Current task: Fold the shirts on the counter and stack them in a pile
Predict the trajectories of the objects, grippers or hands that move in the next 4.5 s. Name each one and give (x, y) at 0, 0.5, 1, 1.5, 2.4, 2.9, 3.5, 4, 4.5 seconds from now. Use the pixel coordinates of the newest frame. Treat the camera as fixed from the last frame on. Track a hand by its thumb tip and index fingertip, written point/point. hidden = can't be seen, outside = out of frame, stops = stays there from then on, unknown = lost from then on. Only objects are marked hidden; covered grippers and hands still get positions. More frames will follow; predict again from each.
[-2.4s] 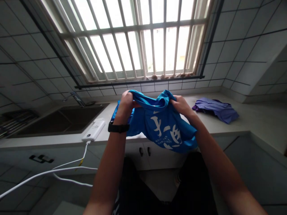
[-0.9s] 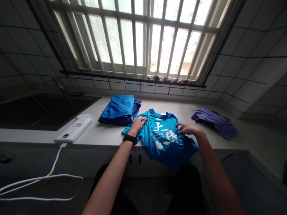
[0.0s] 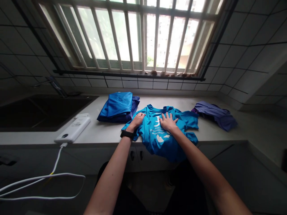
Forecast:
turquoise marathon T-shirt: (162, 131) (163, 132) (163, 132) (163, 133) (157, 137) (157, 139) (160, 133) stops
left hand: (144, 114)/(146, 117) (143, 116)/(147, 117) (146, 114)/(148, 116) (149, 119)/(147, 123) (147, 112)/(148, 102) (147, 123)/(146, 120) (147, 111)/(146, 109) (147, 112)/(148, 110) (148, 116)/(148, 113)

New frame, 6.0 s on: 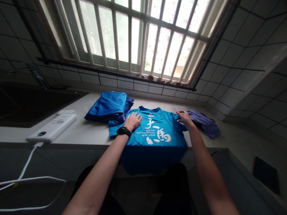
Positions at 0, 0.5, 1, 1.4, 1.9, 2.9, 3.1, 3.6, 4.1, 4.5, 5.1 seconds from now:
left hand: (141, 117)/(140, 115) (140, 118)/(141, 116) (122, 118)/(116, 116) (122, 124)/(117, 127) (122, 129)/(111, 126) (124, 123)/(118, 122) (121, 116)/(118, 115) unknown
right hand: (178, 111)/(177, 112) (163, 124)/(163, 118) (162, 123)/(162, 119) (162, 124)/(162, 119) (162, 124)/(162, 120) (161, 124)/(162, 119) (162, 124)/(162, 119) (162, 123)/(162, 119) (138, 118)/(137, 114) (138, 116)/(137, 112) (164, 124)/(165, 120)

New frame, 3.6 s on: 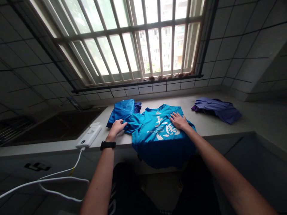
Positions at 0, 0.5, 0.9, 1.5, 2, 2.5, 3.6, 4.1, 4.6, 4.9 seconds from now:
right hand: (170, 117)/(170, 114) (147, 118)/(146, 114) (147, 116)/(146, 113) (172, 118)/(173, 114) (172, 113)/(174, 109) (175, 106)/(176, 103) (172, 106)/(172, 103) (171, 104)/(170, 105) (169, 103)/(169, 108) (172, 93)/(174, 100)

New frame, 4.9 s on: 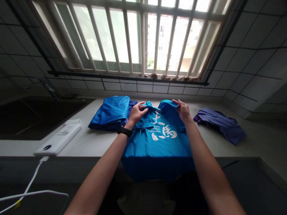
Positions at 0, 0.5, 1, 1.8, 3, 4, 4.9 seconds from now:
turquoise marathon T-shirt: (158, 141) (161, 152) (159, 155) (159, 138) (163, 140) (165, 141) (160, 137)
left hand: (148, 110)/(146, 104) (145, 144)/(145, 135) (141, 149)/(142, 148) unknown
right hand: (177, 99)/(177, 107) (181, 131)/(179, 129) (180, 146)/(180, 144) (171, 111)/(171, 111) (171, 134)/(170, 127) (167, 123)/(170, 118) (157, 130)/(154, 123)

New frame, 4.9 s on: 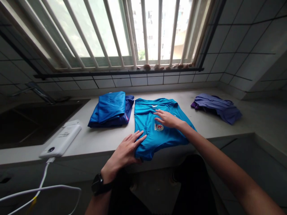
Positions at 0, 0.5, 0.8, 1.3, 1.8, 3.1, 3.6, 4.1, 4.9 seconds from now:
turquoise marathon T-shirt: (160, 127) (162, 128) (161, 137) (159, 127) (158, 125) (159, 121) (155, 120) (151, 133) (109, 104)
left hand: (142, 156)/(147, 135) (141, 147)/(147, 147) (136, 142)/(132, 150) (149, 128)/(148, 121) (153, 129)/(146, 123) (148, 108)/(153, 99) (156, 125)/(151, 120) (145, 145)/(153, 140) (112, 118)/(112, 107)
right hand: (156, 121)/(152, 114) (183, 142)/(172, 141) (185, 136)/(178, 132) (161, 126)/(159, 119) (162, 120)/(159, 113) (172, 113)/(173, 104) (166, 122)/(169, 114) (155, 125)/(156, 123) (112, 105)/(112, 101)

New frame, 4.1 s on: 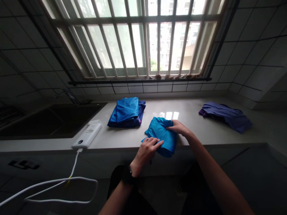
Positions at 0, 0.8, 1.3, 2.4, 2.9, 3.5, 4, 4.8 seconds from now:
turquoise marathon T-shirt: (161, 135) (125, 107) (124, 106) (124, 108) (125, 108) (127, 107) stops
lavender shirt: (227, 115) (227, 115) (227, 115) (227, 115) (227, 115) (227, 115) (223, 113) (176, 98)
left hand: (156, 145)/(163, 141) (127, 119)/(127, 110) (127, 117)/(130, 113) (130, 118)/(130, 116) (131, 117)/(130, 117) (132, 117)/(131, 110) stops
right hand: (165, 128)/(166, 126) (128, 108)/(128, 105) (123, 104)/(122, 102) (125, 105)/(126, 101) (125, 105)/(125, 102) (160, 116)/(157, 112) (216, 114)/(218, 110) (185, 80)/(188, 82)

